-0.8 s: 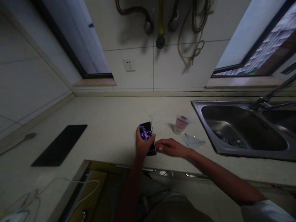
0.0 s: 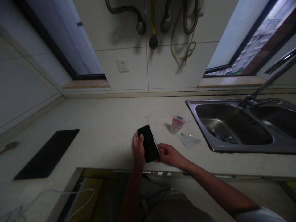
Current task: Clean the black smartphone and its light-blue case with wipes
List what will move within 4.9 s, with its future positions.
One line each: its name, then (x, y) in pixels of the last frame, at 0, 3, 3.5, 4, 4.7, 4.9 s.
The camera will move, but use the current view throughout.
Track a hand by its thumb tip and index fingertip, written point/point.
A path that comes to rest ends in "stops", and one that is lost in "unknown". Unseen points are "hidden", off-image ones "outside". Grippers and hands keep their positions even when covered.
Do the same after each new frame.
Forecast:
black smartphone with white back: (148, 143) (147, 137) (140, 134) (133, 131) (136, 136) (136, 136)
light-blue phone case: (154, 141) (150, 136) (152, 133) (162, 132) (164, 140) (164, 139)
right hand: (157, 161)/(154, 154) (160, 152)/(154, 148) (165, 143)/(156, 137) (172, 137)/(167, 131) (173, 146)/(170, 139) (173, 146)/(169, 139)

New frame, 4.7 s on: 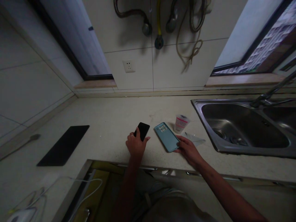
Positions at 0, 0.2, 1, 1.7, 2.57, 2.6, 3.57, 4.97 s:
left hand: (147, 137)/(136, 128) (148, 137)/(137, 129) (147, 137)/(140, 130) (146, 137)/(139, 131) (169, 141)/(168, 134) (171, 141)/(171, 134) (166, 124)/(166, 122) (169, 122)/(169, 121)
right hand: (176, 144)/(173, 138) (176, 144)/(173, 137) (176, 144)/(172, 137) (174, 147)/(171, 139) (184, 129)/(187, 121) (183, 129)/(184, 121) (181, 130)/(178, 123) (184, 127)/(182, 125)

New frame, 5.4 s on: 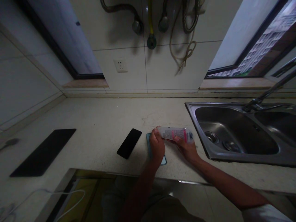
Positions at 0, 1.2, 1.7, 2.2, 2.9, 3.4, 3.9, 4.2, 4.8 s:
translucent tube with pink stripe: (175, 134) (197, 118) (193, 120) (198, 127) (184, 131) (183, 133) (184, 134) (190, 125) (184, 127)
pale grey wipe: hidden (182, 139) (166, 129) (167, 128) (165, 133) (166, 135) (164, 136) (162, 133) (165, 141)
left hand: (155, 129)/(160, 127) (183, 138)/(179, 141) (169, 129)/(164, 126) (162, 127)/(164, 126) (165, 132)/(167, 126) (165, 137)/(170, 127) (166, 136)/(169, 128) (162, 126)/(164, 126) (169, 125)/(167, 134)
right hand: (173, 138)/(171, 131) (206, 117)/(197, 116) (200, 117)/(193, 116) (190, 128)/(193, 121) (178, 137)/(184, 127) (177, 137)/(182, 129) (177, 137)/(181, 129) (199, 122)/(198, 120) (180, 128)/(181, 124)

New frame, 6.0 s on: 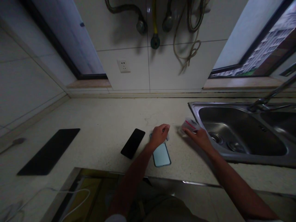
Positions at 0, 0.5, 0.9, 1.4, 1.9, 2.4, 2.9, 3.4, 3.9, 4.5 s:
pale grey wipe: (167, 138) (166, 134) (171, 137) (170, 141) (169, 142) (171, 144) (173, 142) (174, 138) stops
left hand: (169, 126)/(171, 128) (167, 124)/(169, 124) (175, 131)/(176, 127) (175, 133)/(176, 127) (174, 129)/(174, 127) (174, 131)/(174, 127) (172, 129)/(172, 126) (169, 128)/(171, 127) (169, 137)/(173, 133) (166, 150)/(172, 144)
right hand: (183, 129)/(184, 127) (189, 129)/(196, 119) (173, 143)/(172, 132) (171, 142)/(170, 142) (173, 139)/(176, 145) (171, 143)/(170, 137) (173, 139)/(174, 142) (177, 135)/(178, 141) stops

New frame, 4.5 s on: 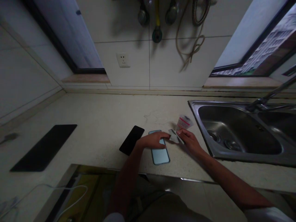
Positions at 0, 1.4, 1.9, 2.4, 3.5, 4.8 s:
light-blue phone case: (159, 149) (170, 148) (163, 135) (171, 131) (167, 142) (166, 140)
pale grey wipe: (175, 136) (176, 136) (169, 141) (173, 138) (164, 129) (170, 130)
left hand: (165, 148)/(171, 142) (165, 134)/(161, 134) (158, 123)/(157, 122) (165, 134)/(170, 121) (160, 120)/(171, 121) (160, 120)/(169, 122)
right hand: (178, 132)/(178, 138) (178, 131)/(178, 136) (172, 140)/(170, 143) (174, 138)/(172, 139) (163, 132)/(158, 127) (170, 132)/(171, 133)

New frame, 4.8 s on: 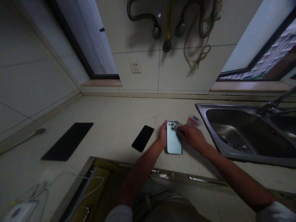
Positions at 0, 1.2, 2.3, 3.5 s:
light-blue phone case: (174, 138) (173, 137) (168, 132) (172, 136)
pale grey wipe: (179, 130) (170, 127) (172, 136) (173, 128)
left hand: (168, 120)/(177, 122) (167, 119)/(177, 121) (159, 119)/(169, 118) (165, 118)/(176, 119)
right hand: (179, 132)/(179, 133) (171, 134)/(165, 130) (175, 140)/(174, 142) (175, 131)/(170, 128)

